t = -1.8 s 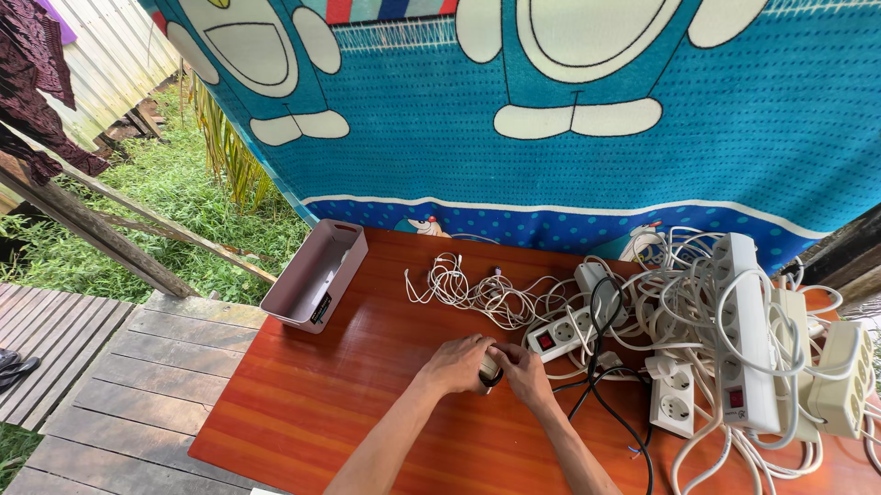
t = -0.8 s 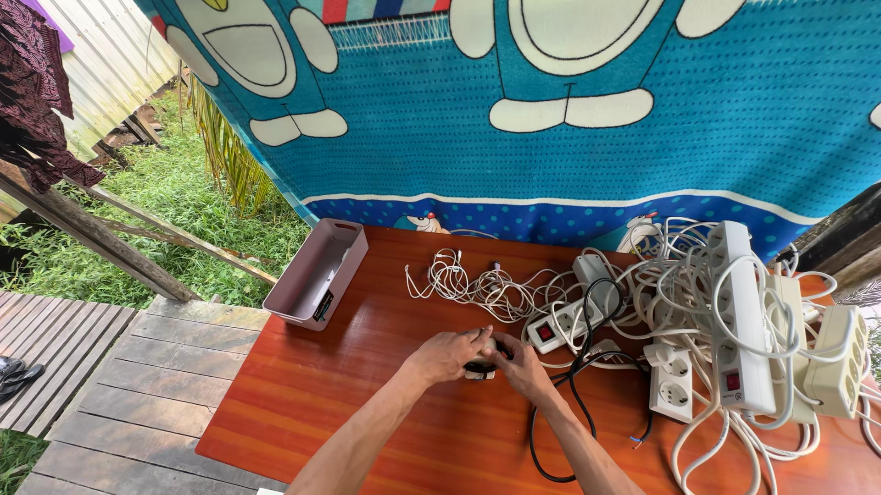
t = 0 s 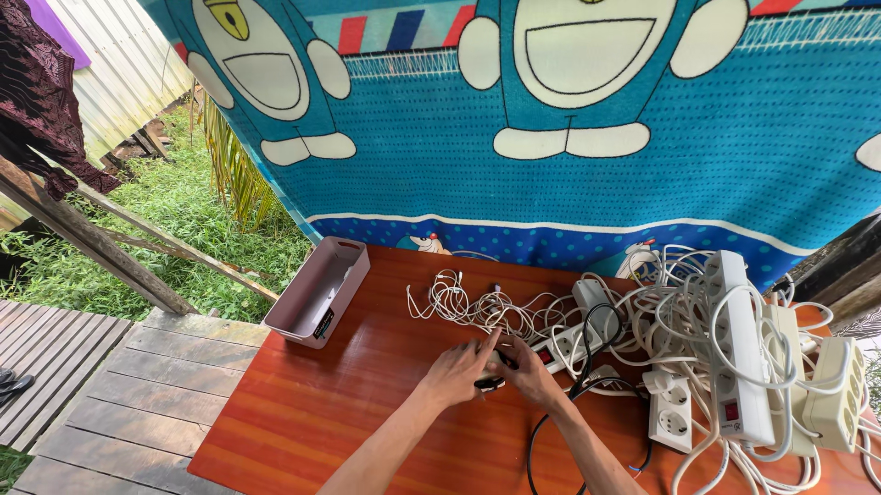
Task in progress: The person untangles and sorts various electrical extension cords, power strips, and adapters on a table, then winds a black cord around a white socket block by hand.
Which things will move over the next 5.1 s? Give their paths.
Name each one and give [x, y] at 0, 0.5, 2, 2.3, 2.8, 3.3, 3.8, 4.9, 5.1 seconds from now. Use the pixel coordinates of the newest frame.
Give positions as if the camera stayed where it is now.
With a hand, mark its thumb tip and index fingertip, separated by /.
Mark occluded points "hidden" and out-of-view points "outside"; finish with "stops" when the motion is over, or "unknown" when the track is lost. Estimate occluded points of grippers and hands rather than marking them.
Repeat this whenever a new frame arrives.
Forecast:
white socket block with black cord: [493, 370] [493, 363] [498, 340] [501, 337] [516, 352] [508, 348] [501, 336] [540, 343] [525, 349]
left hand: [482, 391]/[495, 331] [499, 390]/[499, 335] [499, 344]/[480, 319] [484, 332]/[474, 314] [470, 335]/[487, 323] [446, 326]/[481, 330] [437, 327]/[467, 322] [531, 401]/[528, 317] [535, 386]/[516, 321]
right hand: [488, 364]/[495, 335] [492, 354]/[504, 329] [513, 356]/[506, 333] [506, 364]/[498, 329] [507, 401]/[512, 353] [496, 405]/[510, 352] [486, 393]/[509, 346] [534, 379]/[546, 336] [514, 381]/[521, 338]

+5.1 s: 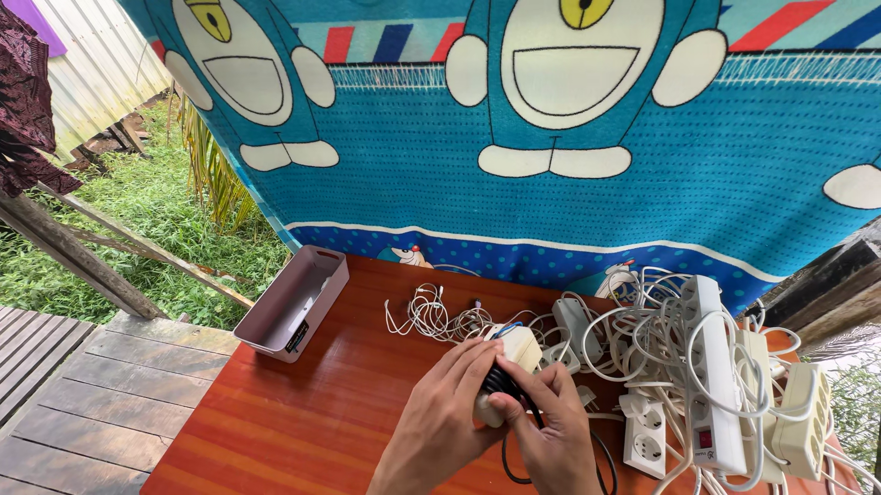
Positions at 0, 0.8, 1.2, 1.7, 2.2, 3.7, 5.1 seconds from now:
white socket block with black cord: [507, 371] [495, 354] [485, 338] [496, 357] [503, 368] [468, 336] [509, 443]
left hand: [515, 410]/[499, 344] [504, 402]/[478, 337] [437, 336]/[472, 329] [432, 339]/[483, 340] [438, 333]/[481, 332] [437, 336]/[473, 326] [492, 487]/[522, 408]
right hand: [494, 402]/[503, 359] [518, 395]/[521, 361] [505, 395]/[505, 366] [502, 404]/[507, 376] [491, 410]/[521, 328] [512, 383]/[508, 361] [530, 417]/[541, 396]

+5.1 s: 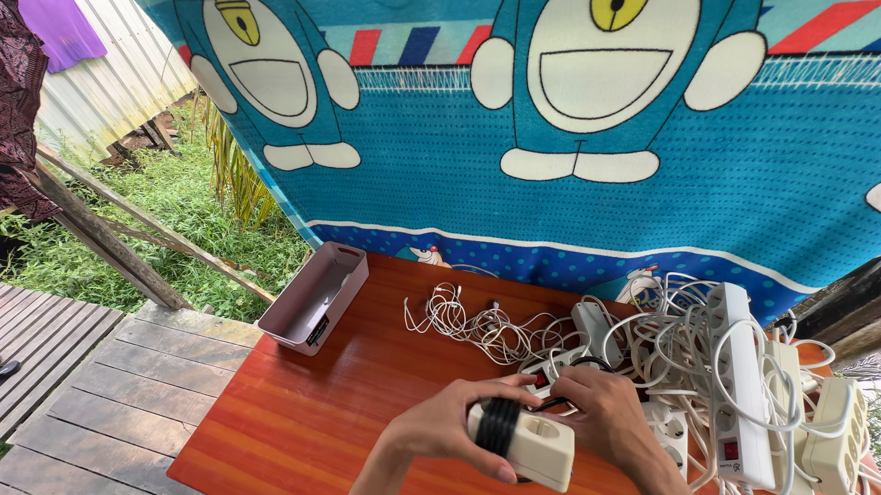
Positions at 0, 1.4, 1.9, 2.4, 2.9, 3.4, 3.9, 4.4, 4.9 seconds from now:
white socket block with black cord: [522, 440] [534, 350] [497, 313] [512, 329] [512, 341] [505, 348] [512, 356] [513, 346] [494, 347]
left hand: [505, 482]/[535, 405] [557, 389]/[532, 327] [518, 330]/[487, 296] [514, 339]/[503, 308] [479, 333]/[503, 322] [467, 325]/[497, 323] [468, 330]/[483, 319] [522, 378]/[497, 308] [530, 394]/[500, 322]
right hand: [542, 415]/[554, 394] [553, 370]/[542, 338] [527, 407]/[529, 352] [548, 385]/[562, 406] [532, 373]/[539, 375] [518, 373]/[520, 340] [518, 386]/[512, 364] [508, 383]/[516, 347] [527, 379]/[519, 366]

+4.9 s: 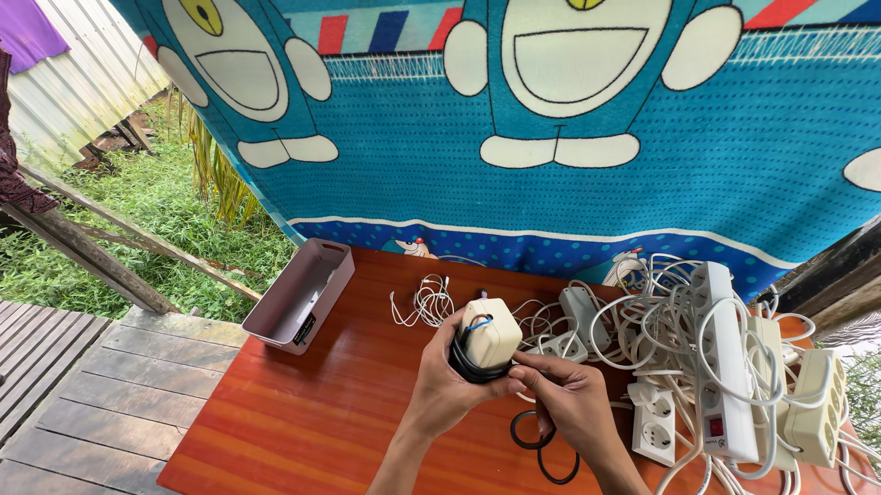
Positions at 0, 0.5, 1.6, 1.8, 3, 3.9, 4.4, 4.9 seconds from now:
white socket block with black cord: [486, 340] [486, 347] [511, 343] [509, 340] [537, 323] [500, 343] [495, 350] [502, 345]
left hand: [522, 385]/[491, 314] [487, 365]/[498, 320] [496, 353]/[498, 315] [488, 362]/[493, 316] [535, 372]/[486, 300] [510, 370]/[477, 310] [521, 402]/[489, 315] [528, 395]/[492, 309]
right hand: [521, 370]/[512, 357] [509, 363]/[522, 344] [531, 358]/[529, 317] [530, 353]/[527, 331] [560, 349]/[546, 340] [495, 379]/[510, 351] [531, 398]/[527, 340] [539, 389]/[535, 335]

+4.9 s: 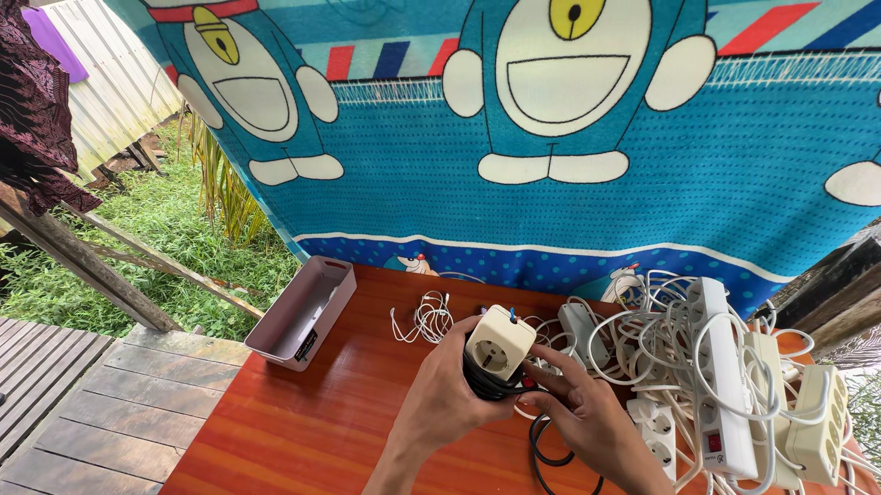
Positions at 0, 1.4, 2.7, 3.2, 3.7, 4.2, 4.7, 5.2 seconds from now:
white socket block with black cord: [497, 353] [475, 373] [499, 412] [499, 420] [503, 374] [497, 382] [503, 387] [513, 363]
left hand: [520, 401]/[487, 318] [511, 389]/[465, 332] [519, 453]/[511, 360] [508, 478]/[489, 376] [545, 412]/[485, 333] [513, 438]/[502, 357] [500, 445]/[484, 343] [543, 411]/[495, 317]
right hand: [533, 397]/[530, 344] [529, 419]/[515, 361] [558, 443]/[549, 417] [525, 476]/[510, 376] [506, 422]/[538, 351] [548, 412]/[563, 389] [531, 428]/[522, 374] [510, 405]/[533, 368]

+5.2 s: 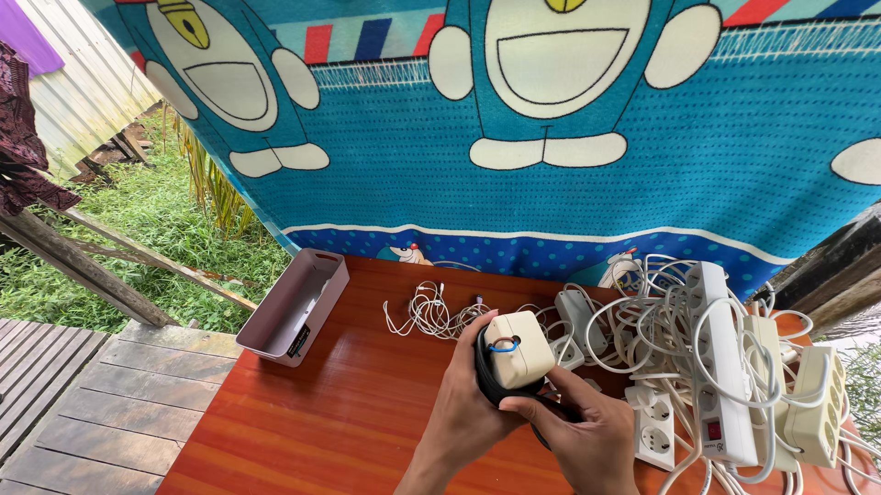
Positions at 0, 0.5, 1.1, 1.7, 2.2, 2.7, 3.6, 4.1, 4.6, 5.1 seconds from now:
white socket block with black cord: [513, 357] [497, 369] [514, 388] [511, 344] [489, 343] [499, 350] [497, 343] [498, 365] [498, 369] [521, 343]
left hand: [546, 407]/[493, 312] [523, 422]/[500, 325] [513, 455]/[502, 344] [539, 383]/[479, 311] [519, 377]/[477, 308] [517, 399]/[482, 314] [528, 384]/[488, 302] [516, 420]/[500, 323] [494, 430]/[478, 316] [534, 384]/[479, 324]
right hand: [511, 400]/[534, 362] [536, 414]/[539, 369] [535, 425]/[534, 371] [513, 368]/[520, 343] [528, 368]/[525, 344] [530, 378]/[534, 345] [533, 376]/[529, 358] [531, 389]/[547, 340] [524, 401]/[523, 358] [521, 378]/[555, 333]

